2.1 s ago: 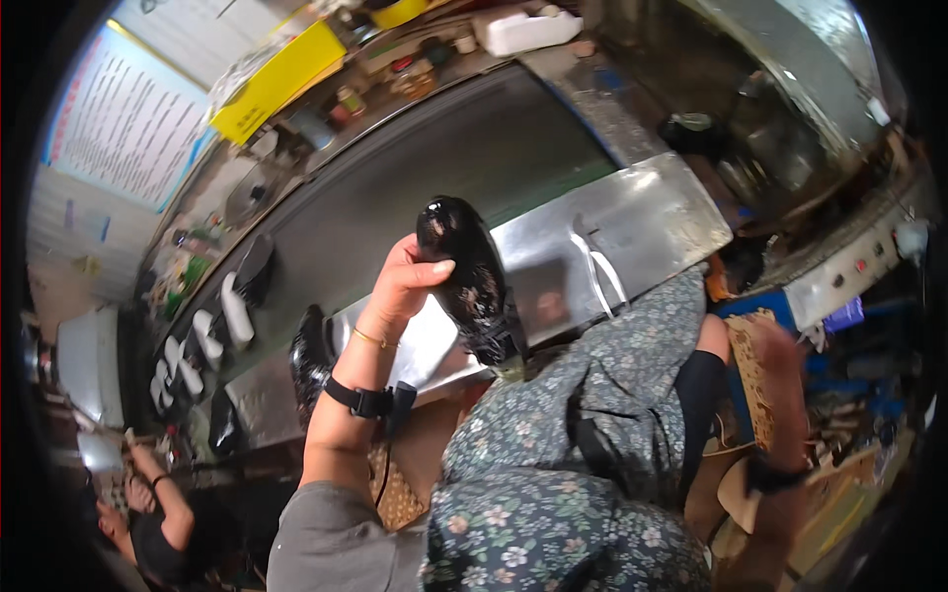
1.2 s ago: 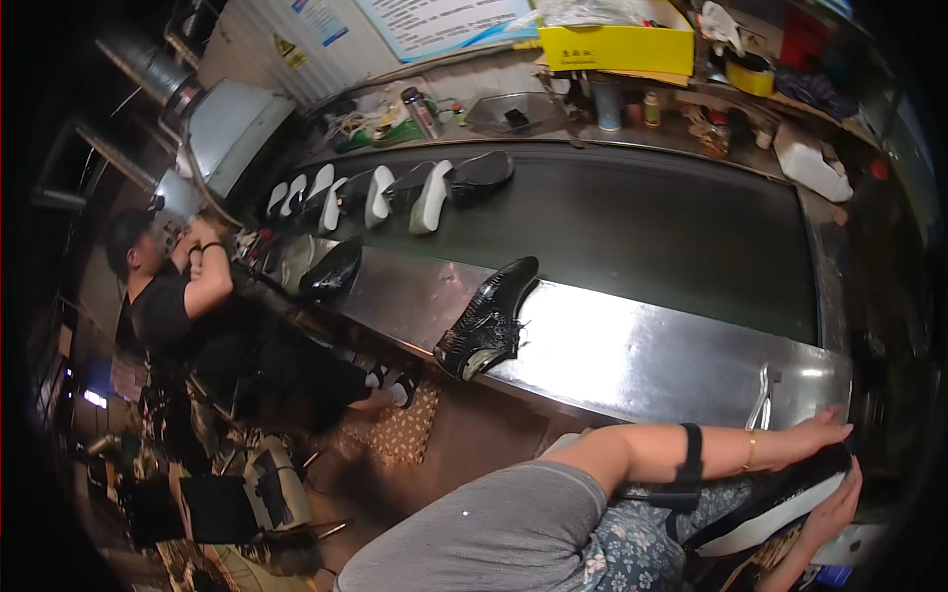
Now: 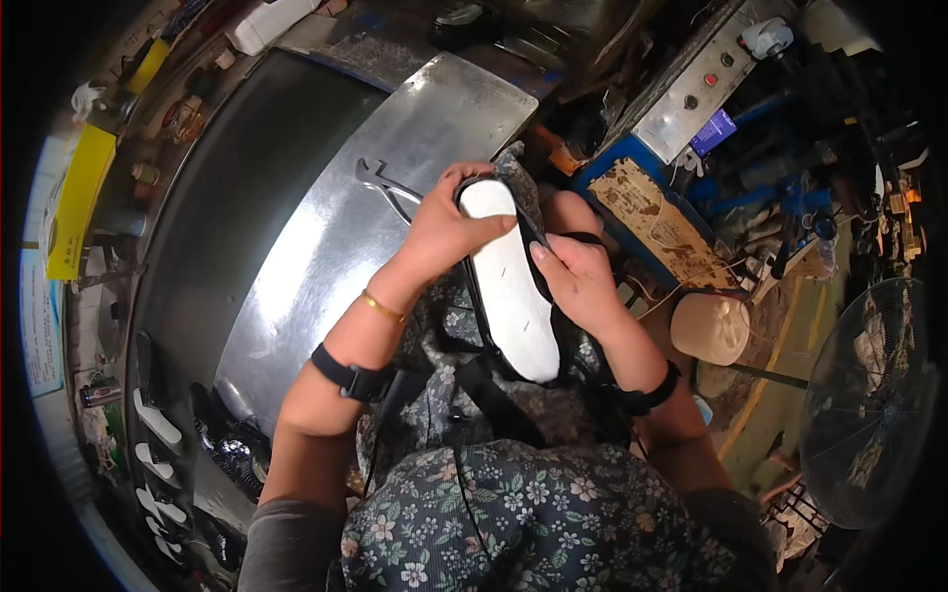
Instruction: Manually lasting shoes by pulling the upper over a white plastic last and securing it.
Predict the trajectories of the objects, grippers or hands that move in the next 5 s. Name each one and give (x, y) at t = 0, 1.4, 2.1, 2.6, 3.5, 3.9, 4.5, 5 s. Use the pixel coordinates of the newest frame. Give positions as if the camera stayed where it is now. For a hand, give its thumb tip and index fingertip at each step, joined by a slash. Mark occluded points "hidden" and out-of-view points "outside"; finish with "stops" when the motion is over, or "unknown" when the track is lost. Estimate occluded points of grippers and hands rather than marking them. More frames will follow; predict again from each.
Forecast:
black leather shoe on last with white insole: (508, 281) (504, 297) (484, 277) (503, 366) (513, 346) (537, 347) (544, 354) (540, 360)
metal lasting pliers: (388, 185) (388, 185) (388, 185) (388, 185) (431, 206) (604, 351) (611, 343) (619, 350)
left hand: (506, 223)/(494, 182) (496, 233)/(491, 206) (469, 253)/(435, 228) (502, 378)/(525, 321) (525, 361)/(533, 301) (532, 365)/(543, 302) (585, 332)/(543, 298) (586, 357)/(552, 307)
right hand: (538, 251)/(543, 262) (504, 259)/(516, 254) (488, 286)/(513, 245) (527, 363)/(520, 326) (426, 222)/(449, 231) (615, 383)/(628, 392) (613, 354)/(622, 341) (607, 377)/(618, 383)

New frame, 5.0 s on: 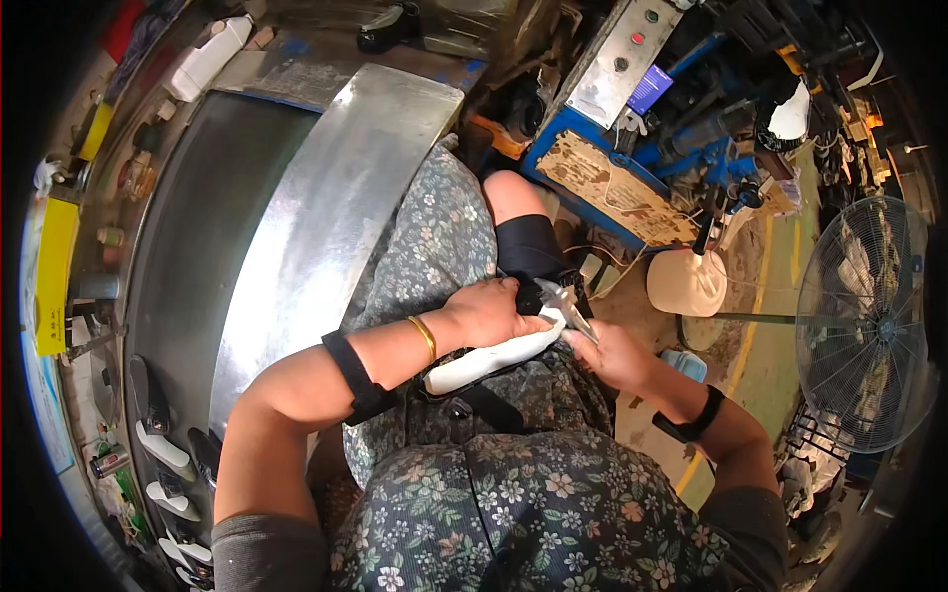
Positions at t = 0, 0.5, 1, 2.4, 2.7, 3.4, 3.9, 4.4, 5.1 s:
black leather shoe on last with white insole: (501, 340) (366, 255) (287, 255) stops
black leather shoe on last with white insole: (788, 115) (788, 115) (788, 115) (420, 267) (413, 263) (444, 401) (442, 395) (398, 241) (415, 240)
metal lasting pliers: (572, 315) (481, 175) (345, 145) stops
left hand: (546, 329)/(506, 288) (396, 255)/(349, 208) (395, 333)/(394, 298) (381, 196)/(404, 171) (376, 196)/(387, 170) (453, 311)/(459, 340) (474, 371)/(475, 346) (441, 297)/(394, 231) (418, 264)/(369, 203)
right hand: (569, 344)/(584, 348) (490, 228)/(495, 210) (518, 144)/(510, 115) (402, 194)/(399, 165) (427, 187)/(401, 156) (419, 448)/(418, 333) (421, 441)/(418, 349) (381, 140)/(369, 149) (396, 206)/(397, 171)

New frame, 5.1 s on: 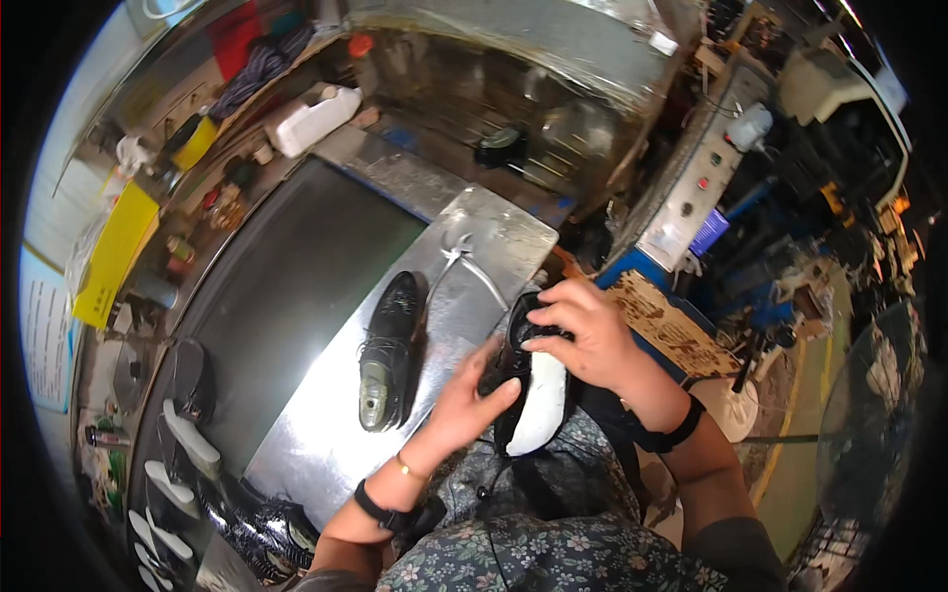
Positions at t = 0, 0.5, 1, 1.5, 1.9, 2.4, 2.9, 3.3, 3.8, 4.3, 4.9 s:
black leather shoe on last with white insole: (536, 377) (547, 406) (535, 397) (559, 444) (577, 482) (562, 442) (507, 403) (527, 398) (549, 395) (546, 399) (531, 406)
metal lasting pliers: (459, 262) (459, 262) (459, 262) (459, 262) (459, 262) (459, 262) (461, 256) (478, 258) (688, 329) (581, 342) (555, 289)
left hand: (527, 394)/(487, 330) (529, 357)/(513, 321) (508, 355)/(511, 316) (571, 471)/(551, 355) (603, 496)/(605, 437) (564, 377)/(576, 358) (462, 335)/(492, 345) (494, 314)/(518, 328) (543, 310)/(557, 326) (538, 315)/(554, 326) (510, 325)/(529, 338)
right hand: (527, 347)/(534, 317) (537, 348)/(533, 321) (557, 327)/(557, 311) (547, 501)/(558, 391) (556, 530)/(564, 450) (561, 427)/(576, 356) (432, 279)/(451, 253) (486, 285)/(496, 279) (630, 384)/(623, 392) (604, 396)/(609, 395) (553, 335)/(563, 335)

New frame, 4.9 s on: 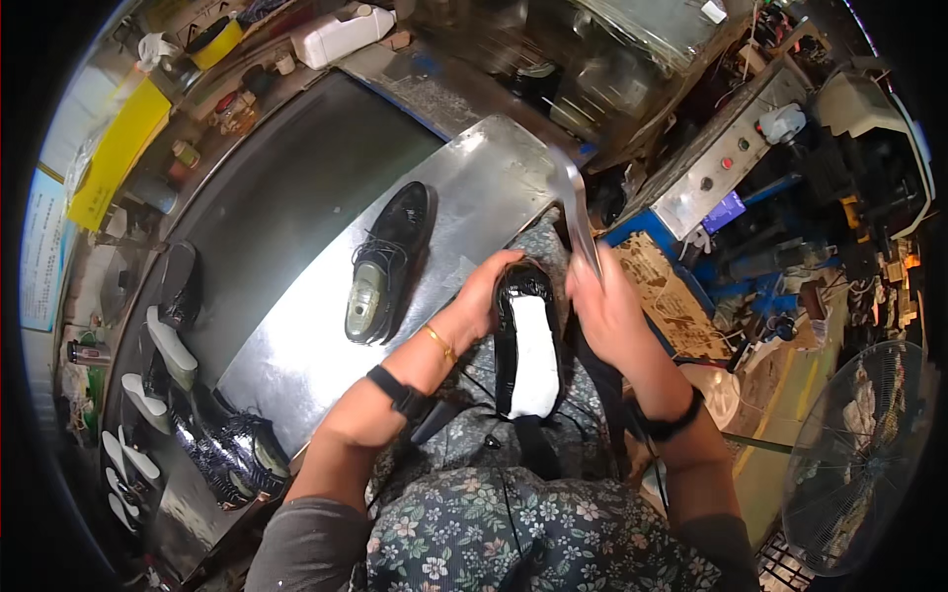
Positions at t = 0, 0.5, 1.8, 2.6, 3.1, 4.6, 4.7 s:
black leather shoe on last with white insole: (390, 262) (390, 262) (397, 252) (552, 299) (860, 267) hidden hidden
black leather shoe on last with white insole: (527, 340) (550, 395) (636, 220) hidden hidden hidden hidden
glossy black lace-up shoe on last: (210, 459) (210, 459) (210, 459) hidden hidden (211, 431) (215, 434)
metal lasting pliers: (576, 215) (462, 193) stops
left hand: (519, 251)/(537, 268) (563, 411)/(558, 329) (401, 323)/(354, 275) (490, 281)/(505, 272) (487, 372)/(492, 359) (212, 403)/(196, 415) (223, 406)/(205, 414)
right hand: (566, 262)/(575, 266) (564, 417)/(548, 298) (707, 225)/(683, 201) (573, 371)/(584, 307) (831, 288)/(856, 268) unknown

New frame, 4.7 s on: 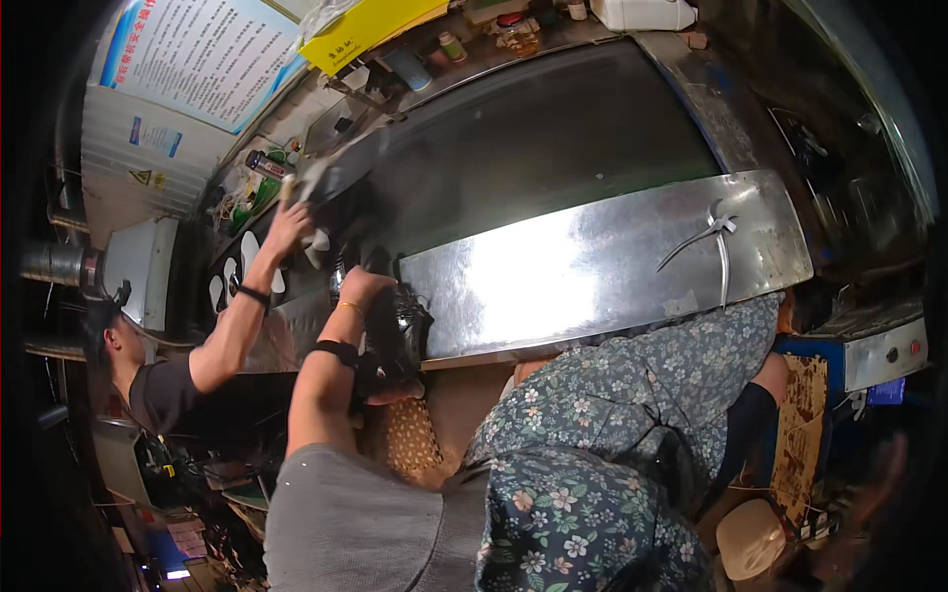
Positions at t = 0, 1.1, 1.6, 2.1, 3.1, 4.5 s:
glossy black lace-up shoe on last: (373, 303) (762, 371) (746, 405) (757, 390) (719, 429) (690, 418)
metal lasting pliers: (714, 237) (714, 237) (714, 237) (714, 237) (702, 240) (680, 435)
left hand: (393, 283)/(370, 279) (791, 276)/(800, 301) (765, 367)/(796, 314) (736, 382)/(764, 307) (663, 436)/(687, 385) (661, 405)/(651, 391)
right hand: (894, 466)/(900, 439) (700, 394)/(657, 394) (814, 368)/(822, 343) (757, 358)/(778, 339) (680, 244)/(680, 241) (664, 463)/(675, 461)

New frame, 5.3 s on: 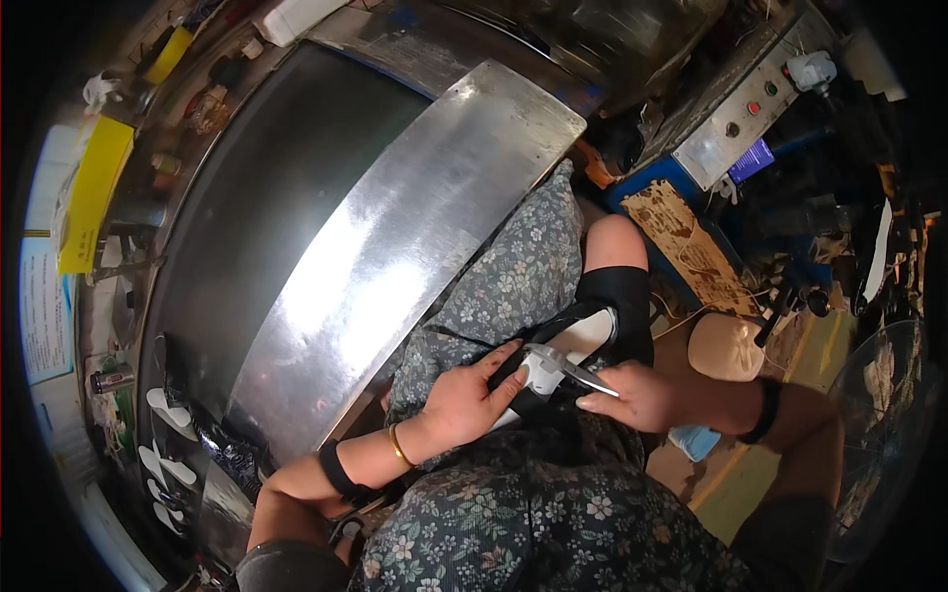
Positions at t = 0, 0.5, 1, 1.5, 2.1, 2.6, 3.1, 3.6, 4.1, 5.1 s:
glossy black lace-up shoe on last: (551, 355) (548, 356) (539, 343) (567, 319) (537, 318) (511, 322) (542, 328) (560, 367) (551, 363) (564, 343)
metal lasting pliers: (567, 370) (564, 379) (542, 386) (697, 361) (658, 354) (665, 348) (638, 353) (638, 383) (600, 380) (715, 422)
left hand: (523, 376)/(516, 340) (520, 367)/(517, 335) (480, 363)/(481, 359) (492, 405)/(520, 346) (477, 386)/(495, 369) (440, 355)/(462, 354) (478, 355)/(480, 344) (537, 368)/(502, 363) (514, 371)/(492, 374) (508, 408)/(509, 325)
right hand: (584, 406)/(604, 410) (567, 408)/(570, 402) (533, 403)/(540, 392) (651, 386)/(629, 383) (635, 363)/(618, 361) (613, 363)/(597, 356) (593, 371)/(581, 372) (604, 407)/(597, 394) (579, 416)/(580, 405) (656, 441)/(649, 394)

